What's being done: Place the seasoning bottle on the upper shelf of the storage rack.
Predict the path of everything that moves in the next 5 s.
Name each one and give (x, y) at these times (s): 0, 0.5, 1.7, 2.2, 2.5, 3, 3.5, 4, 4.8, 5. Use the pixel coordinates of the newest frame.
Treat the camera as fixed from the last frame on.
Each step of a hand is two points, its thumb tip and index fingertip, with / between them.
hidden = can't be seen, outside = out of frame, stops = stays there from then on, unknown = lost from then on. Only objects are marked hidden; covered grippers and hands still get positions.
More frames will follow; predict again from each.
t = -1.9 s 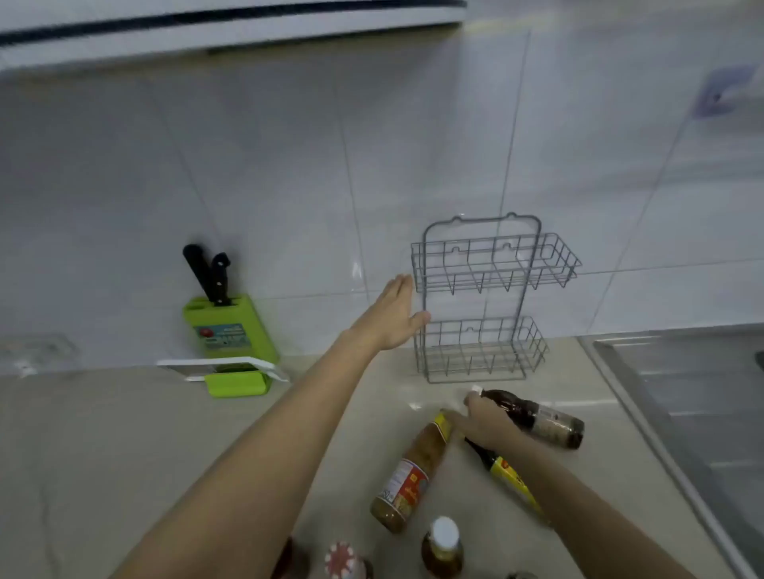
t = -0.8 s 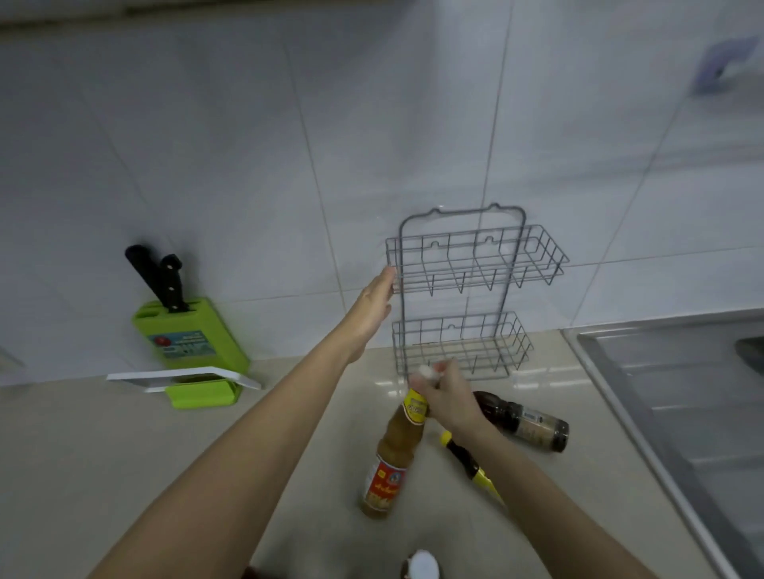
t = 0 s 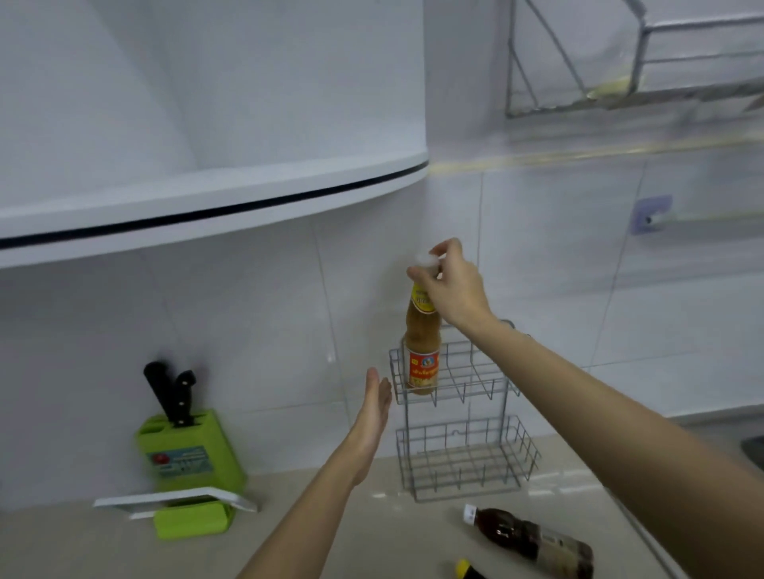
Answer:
tall tan soybean paste bottle: (423, 331) (411, 345) stops
yellow-capped Maggi sauce bottle: (475, 574) (475, 574) (475, 574) outside (493, 559) (457, 578) (451, 567) (455, 501) (452, 347) (450, 351)
white-capped brown fish sauce bottle: (531, 540) (531, 540) (514, 531) (517, 536) (548, 543) (531, 558) (516, 554) (506, 499) (499, 328) (483, 336)
left hand: (373, 369)/(386, 379) (383, 369)/(400, 372) outside/(465, 556) outside/(465, 570) (448, 544)/(442, 539) (447, 523)/(440, 510) (442, 513)/(436, 501) (442, 444)/(441, 429) (456, 310)/(457, 291) (455, 312)/(452, 295)
right hand: (409, 268)/(431, 258) (391, 293)/(411, 285) (502, 531)/(497, 508) (500, 535)/(490, 503) (501, 510)/(507, 490) (509, 504)/(529, 485) (499, 505)/(523, 501) (506, 432)/(515, 430) (494, 263)/(508, 273) (478, 269)/(488, 282)

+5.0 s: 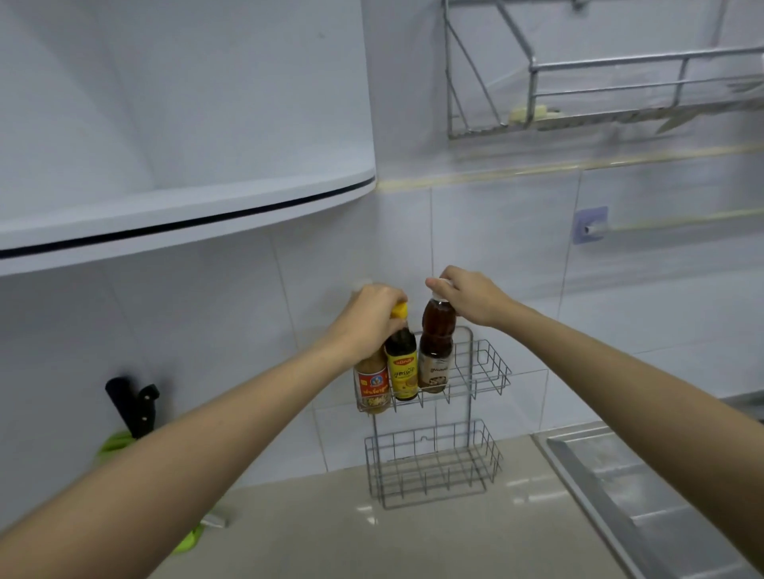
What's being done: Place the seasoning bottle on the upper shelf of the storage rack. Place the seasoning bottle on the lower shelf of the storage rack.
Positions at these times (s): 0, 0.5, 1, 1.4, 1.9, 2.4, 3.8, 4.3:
left hand: (406, 319)/(404, 304) (404, 316)/(402, 320) (409, 318)/(409, 304) (322, 570)/(333, 563) outside outside outside outside
right hand: (428, 278)/(440, 291) (428, 319)/(429, 303) (429, 315)/(442, 293) (339, 539)/(347, 538) outside outside outside outside

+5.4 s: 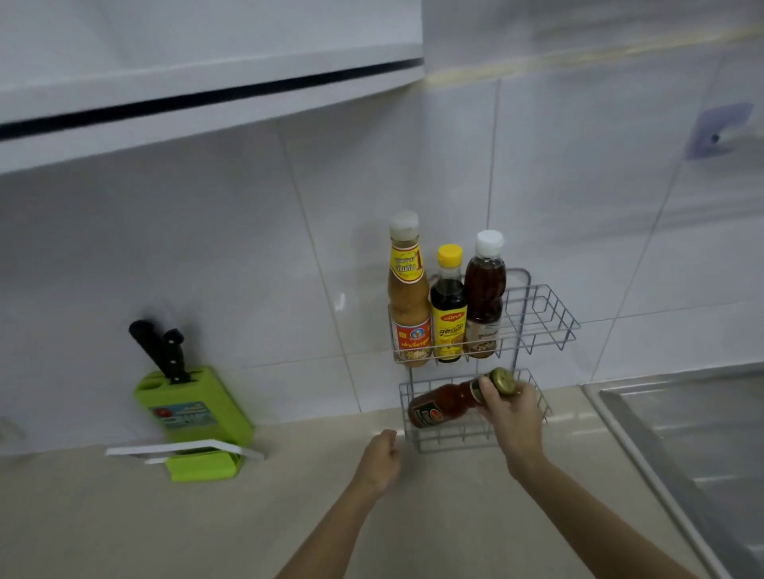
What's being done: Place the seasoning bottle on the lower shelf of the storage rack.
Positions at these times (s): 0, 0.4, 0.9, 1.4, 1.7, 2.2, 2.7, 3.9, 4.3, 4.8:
gold-capped ketchup bottle: (457, 399) (425, 402) (417, 408) (414, 410) (413, 412) (413, 412) (416, 403) stops
left hand: (395, 450)/(401, 441) (422, 437)/(420, 406) (417, 433)/(415, 405) (404, 447)/(395, 418) (392, 491)/(389, 446) (402, 481)/(390, 440) (406, 454)/(401, 426) (418, 452)/(409, 419) (342, 529)/(350, 515) outside
right hand: (479, 382)/(494, 386) (419, 382)/(426, 374) (405, 379)/(417, 367) (424, 412)/(438, 398) (433, 438)/(449, 420) (429, 416)/(443, 396) (408, 367)/(417, 360) (407, 395)/(425, 373) (413, 493)/(411, 482) outside

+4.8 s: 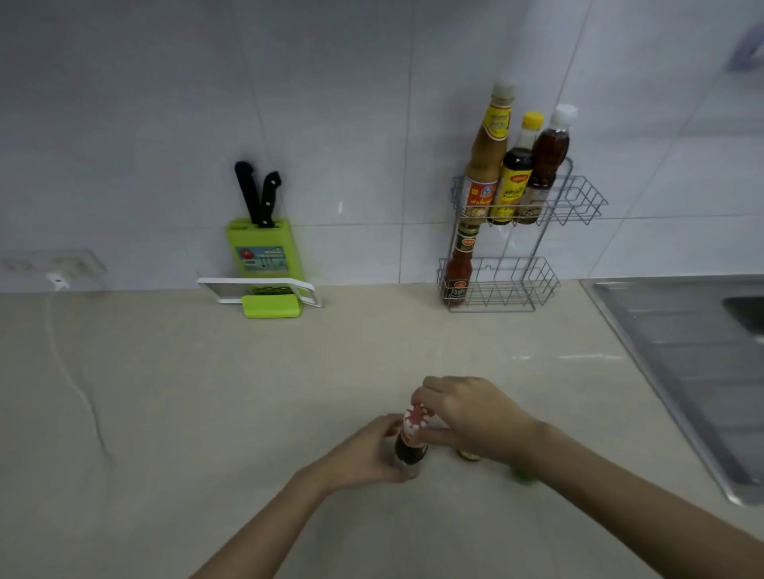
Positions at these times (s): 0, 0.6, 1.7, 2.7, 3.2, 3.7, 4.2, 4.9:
dark sauce bottle with red-and-white cap: (411, 444) (411, 448) (409, 438) (532, 297) (530, 266) (500, 257) (486, 266) (486, 268)
left hand: (415, 474)/(419, 430) (422, 459)/(416, 437) (419, 448)/(418, 423) (436, 323)/(430, 327) (443, 303)/(449, 304) (457, 294)/(453, 274) (460, 294)/(456, 266) (454, 310)/(442, 293)
right hand: (409, 432)/(413, 402) (401, 426)/(413, 400) (400, 395)/(428, 399) (583, 266)/(572, 282) (575, 243)/(571, 259) (508, 234)/(519, 234) (484, 246)/(491, 247) (504, 277)/(517, 268)

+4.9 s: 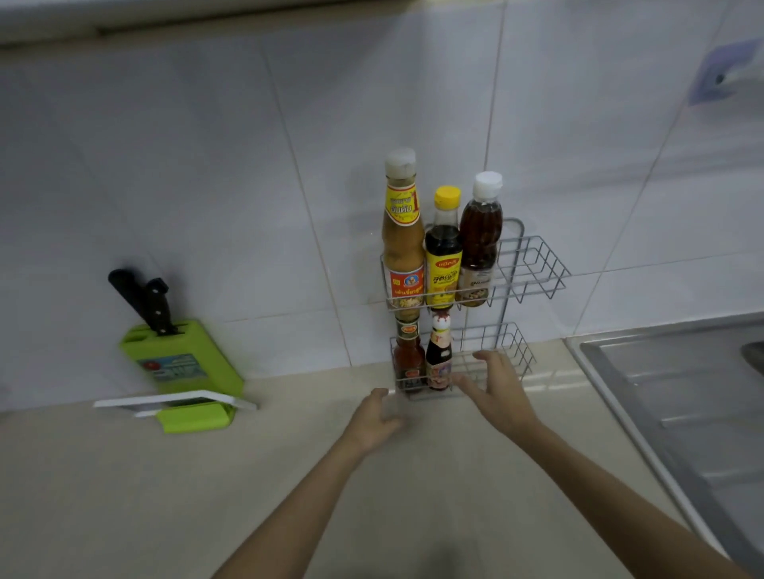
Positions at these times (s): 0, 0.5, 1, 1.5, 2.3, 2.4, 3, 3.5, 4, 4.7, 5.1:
orange chili sauce bottle with yellow label: outside outside outside outside outside outside (449, 454) (536, 352) (475, 344) (467, 353) (463, 351)
left hand: (400, 420)/(389, 392) outside outside outside outside outside (420, 449)/(423, 450) (383, 367)/(394, 375) (382, 355)/(397, 361) (393, 353)/(398, 356) (376, 356)/(376, 361)
right hand: (457, 375)/(474, 357) outside outside (392, 577)/(430, 545) (421, 517)/(450, 515) (439, 526)/(468, 527) (471, 408)/(483, 409) (566, 341)/(572, 348) (476, 326)/(489, 318) (466, 336)/(474, 334) (476, 342)/(490, 320)

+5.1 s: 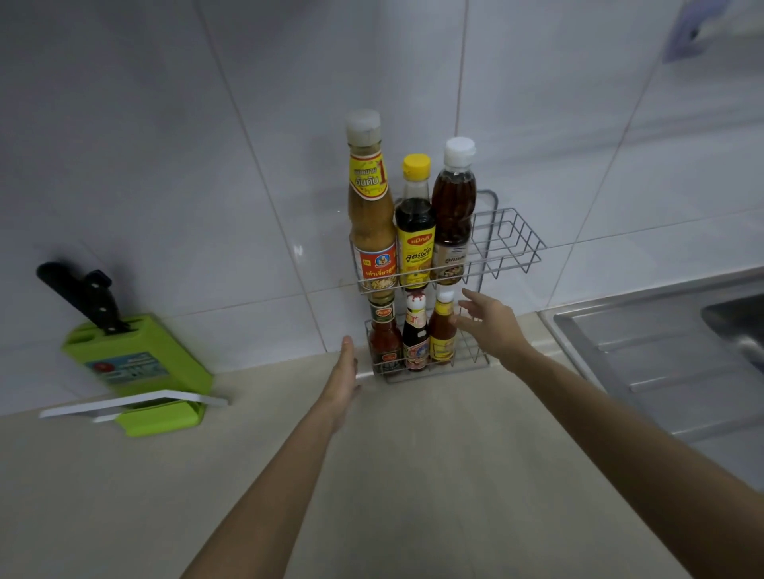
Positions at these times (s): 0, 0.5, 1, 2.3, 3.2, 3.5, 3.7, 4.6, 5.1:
small dark bottle with green label: outside outside outside outside outside outside outside outside (478, 503)
green bottle cap: outside outside outside outside (499, 544) (505, 532) (513, 502) (497, 463) (488, 441)
left hand: (350, 341)/(351, 345) (416, 527)/(421, 509) outside outside outside outside outside outside (503, 506)/(483, 486)
right hand: (453, 320)/(466, 297) (540, 499)/(537, 489) outside outside (475, 577)/(484, 509) (476, 542)/(504, 513) (517, 516)/(487, 476) (527, 493)/(528, 493) (463, 461)/(477, 449)

